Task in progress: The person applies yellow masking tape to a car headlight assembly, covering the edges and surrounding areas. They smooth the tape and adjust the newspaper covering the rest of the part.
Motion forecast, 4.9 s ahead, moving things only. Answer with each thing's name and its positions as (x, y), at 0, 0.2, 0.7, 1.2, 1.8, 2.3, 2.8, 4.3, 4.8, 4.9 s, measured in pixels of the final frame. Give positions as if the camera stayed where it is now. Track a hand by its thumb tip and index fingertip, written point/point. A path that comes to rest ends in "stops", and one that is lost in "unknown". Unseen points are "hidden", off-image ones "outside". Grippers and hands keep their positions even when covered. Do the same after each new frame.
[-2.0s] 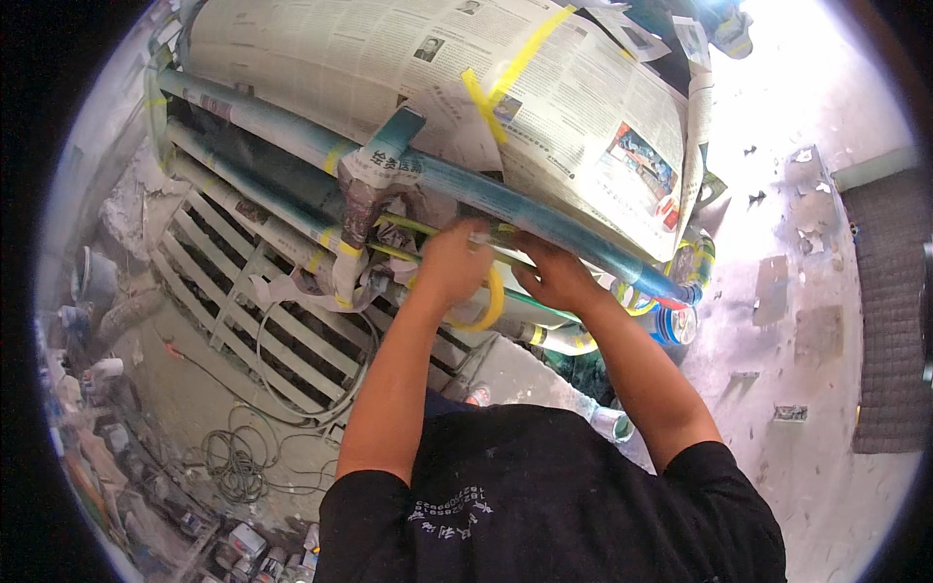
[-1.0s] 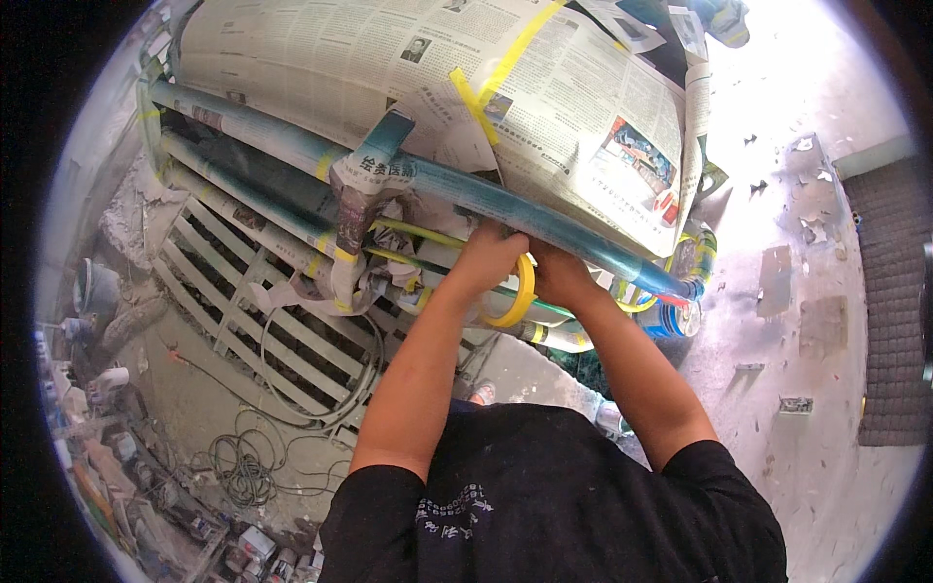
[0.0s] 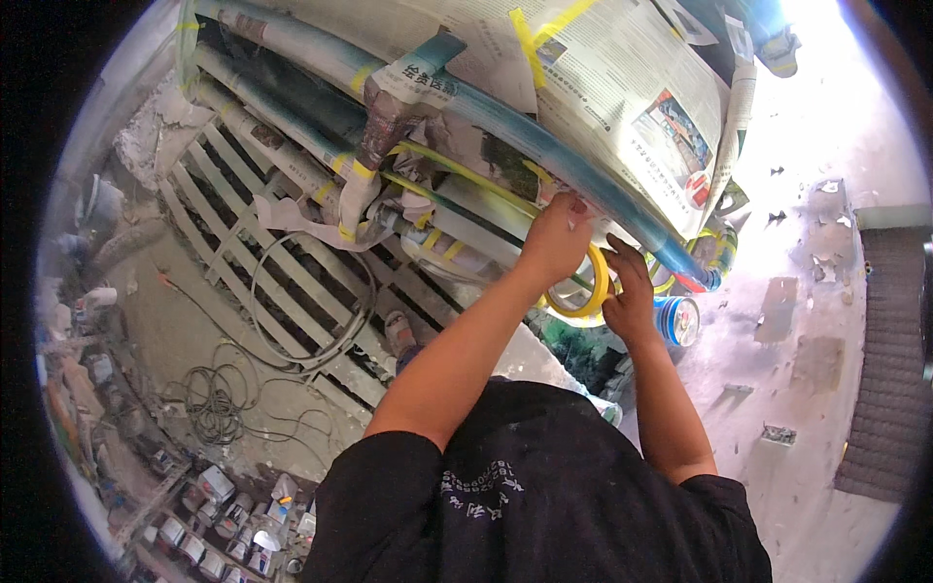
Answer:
yellow masking tape roll: (579, 283) (571, 311) (538, 356) (517, 409) (482, 460) (486, 469) (474, 464) (471, 355) (463, 347) (464, 346)
left hand: (584, 221)/(578, 202) (568, 256)/(568, 242) (512, 314)/(512, 309) (486, 269)/(485, 235) (488, 198)/(453, 160) (560, 266)/(544, 235) (433, 341)/(433, 325) (419, 253)/(405, 225) (427, 261)/(404, 231) (427, 261)/(409, 231)
right hand: (601, 276)/(600, 250) (606, 303)/(612, 277) (553, 380)/(564, 340) (512, 424)/(528, 398) (476, 470)/(486, 454) (480, 478)/(489, 463) (469, 472)/(479, 456) (467, 363)/(483, 352) (460, 355)/(477, 344) (461, 354)/(477, 343)

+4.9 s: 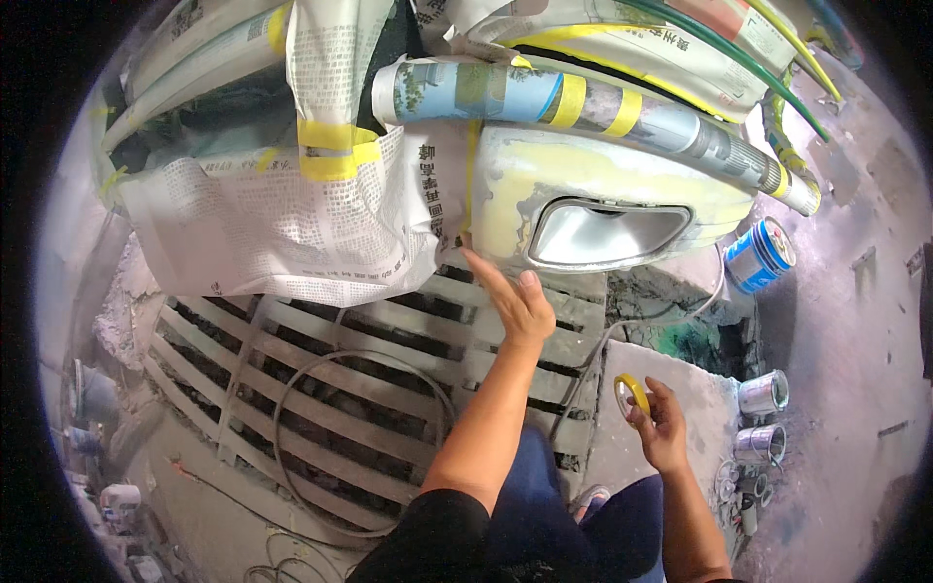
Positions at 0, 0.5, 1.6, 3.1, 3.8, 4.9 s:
yellow masking tape roll: (631, 396) (641, 383) (617, 386) (621, 355) (642, 351) (659, 250)
left hand: (526, 270)/(465, 245) (467, 262)/(474, 241) (559, 289)/(488, 258) (605, 375)/(602, 356) (601, 331)/(587, 333) (614, 217)/(607, 212)
right hand: (633, 411)/(647, 380) (640, 399)/(655, 367) (615, 402)/(621, 372) (619, 397)/(632, 344) (637, 362)/(642, 322) (672, 269)/(668, 253)

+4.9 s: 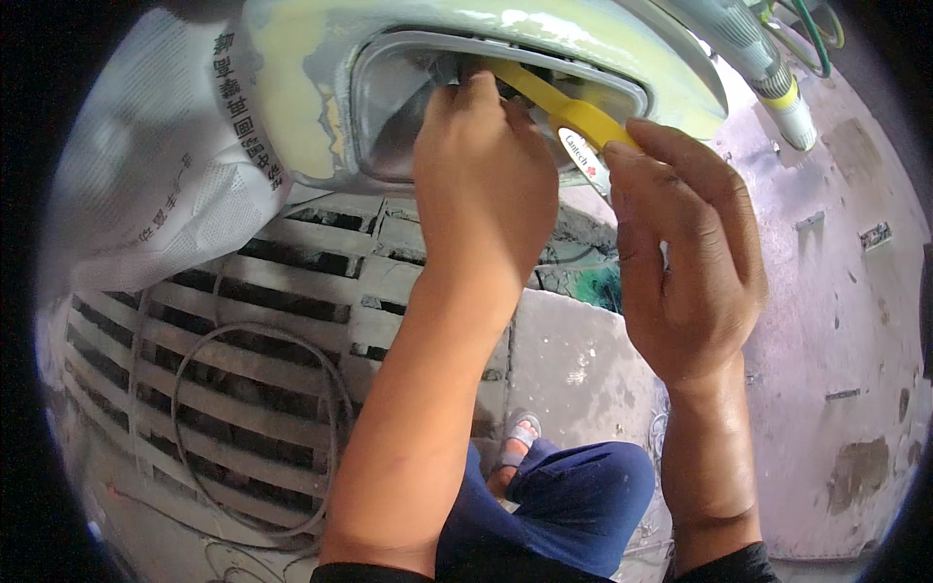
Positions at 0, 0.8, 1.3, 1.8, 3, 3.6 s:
yellow masking tape roll: (601, 149) (613, 132) (609, 139) (597, 139) (593, 116) (574, 145)
left hand: (517, 111)/(507, 105) (550, 131)/(528, 120) (510, 125)/(502, 106) (496, 132)/(505, 74) (499, 143)/(507, 103) (492, 146)/(502, 108)
right hand: (623, 186)/(621, 153) (639, 169)/(636, 136) (640, 154)/(636, 130) (633, 163)/(631, 137) (595, 169)/(593, 125) (569, 166)/(579, 130)

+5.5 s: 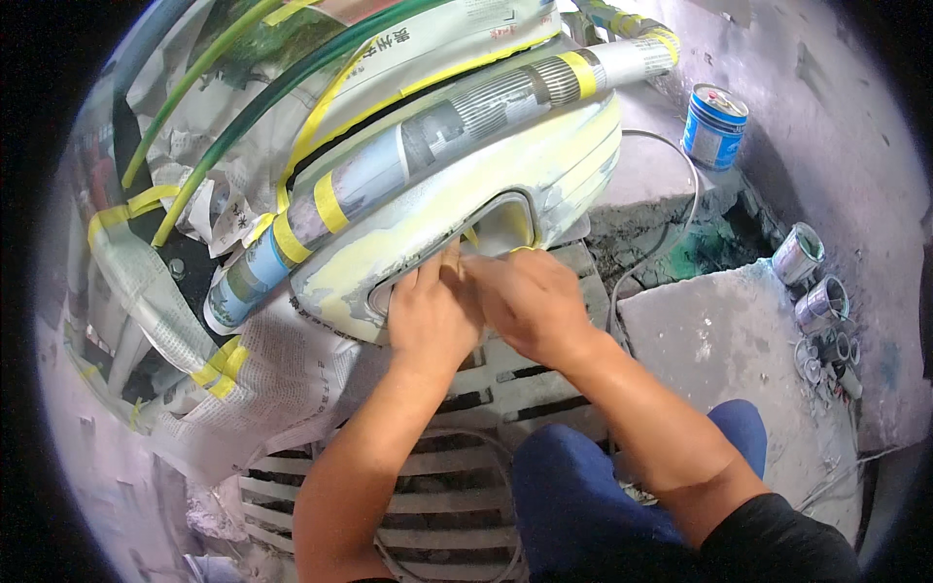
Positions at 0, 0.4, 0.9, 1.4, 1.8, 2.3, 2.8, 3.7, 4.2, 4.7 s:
yellow masking tape roll: (525, 254) (611, 348) (616, 354) (618, 334) (614, 333) (619, 343) (613, 353) (602, 362) (593, 370) (614, 349)
left hand: (466, 277)/(458, 254) (454, 264)/(442, 258) (450, 232)/(451, 240) (446, 236)/(426, 238) (451, 237)/(434, 240) (454, 242)/(441, 250) (463, 255)/(458, 258) (588, 366)/(575, 356) (574, 364)/(565, 361) (557, 348)/(547, 352)
right hand: (493, 276)/(477, 261) (609, 318)/(606, 300) (622, 334)/(616, 318) (620, 334)/(611, 319) (617, 333)/(611, 324) (624, 337)/(616, 326) (622, 342)/(612, 320) (611, 382)/(582, 332) (603, 379)/(585, 346) (606, 390)/(582, 364)

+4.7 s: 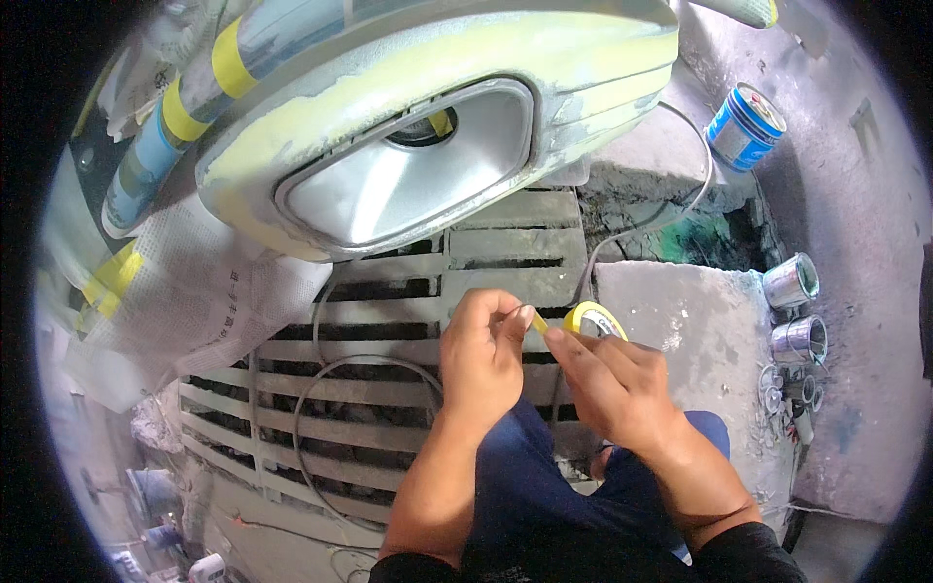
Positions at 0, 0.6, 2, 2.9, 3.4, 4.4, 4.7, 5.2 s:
yellow masking tape roll: (595, 326) (602, 318) (623, 295) (604, 316) (601, 314) (587, 309) (566, 327) (594, 380)
short yellow tape strip: (536, 322) (422, 130) (427, 124) (427, 124) hidden hidden hidden hidden
left hand: (523, 306)/(510, 307) (400, 139)/(381, 142) (422, 149)/(384, 148) (477, 169)/(438, 126) (477, 175)/(442, 128) (532, 284)/(523, 248) (563, 344)/(548, 325) (545, 322)/(525, 317)
right hand: (570, 372)/(551, 336) (596, 354)/(592, 322) (621, 331)/(619, 307) (611, 343)/(607, 327) (607, 340)/(605, 327) (596, 346)/(600, 283) (578, 372)/(571, 309) (576, 354)/(573, 309)

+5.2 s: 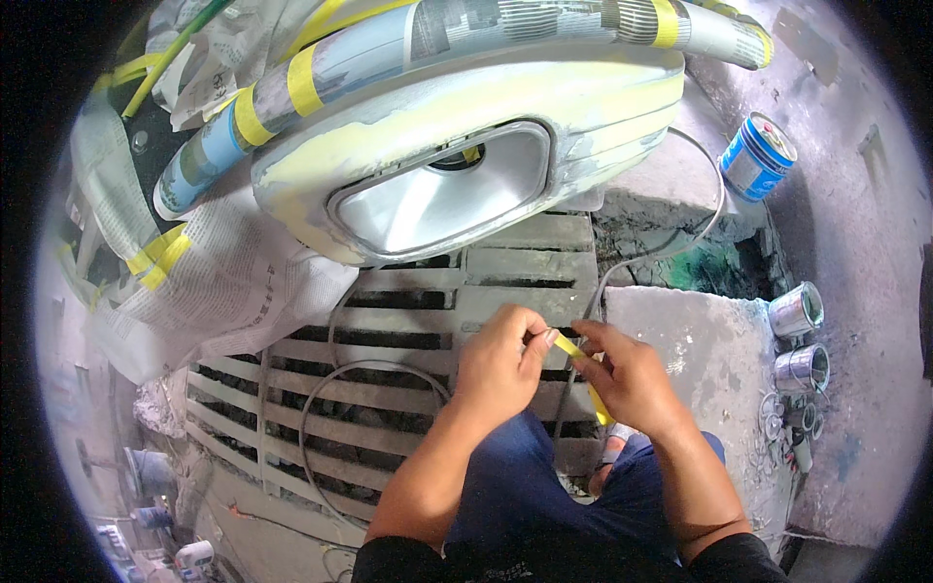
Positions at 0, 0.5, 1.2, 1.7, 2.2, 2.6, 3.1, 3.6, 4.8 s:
yellow masking tape roll: (595, 391) (597, 354) (582, 356) (578, 330) (582, 315) (588, 307) (591, 319) (571, 337) (576, 306)
short yellow tape strip: (564, 344) (538, 337) (448, 162) (460, 161) (460, 164) (454, 167) stops
left hand: (553, 334)/(536, 329) (492, 301)/(480, 305) (436, 180)/(426, 186) (441, 168)/(419, 173) (450, 167)/(410, 171) (446, 167)/(398, 180) (437, 178)/(397, 190) (421, 177)/(403, 174) (413, 174)/(390, 187)
right hand: (580, 366)/(579, 324) (576, 405)/(559, 380) (570, 393)/(560, 367) (575, 362)/(568, 340) (581, 351)/(571, 320) (588, 334)/(583, 317) (590, 351)/(581, 325) (574, 369)/(562, 346) (578, 333)/(569, 316)

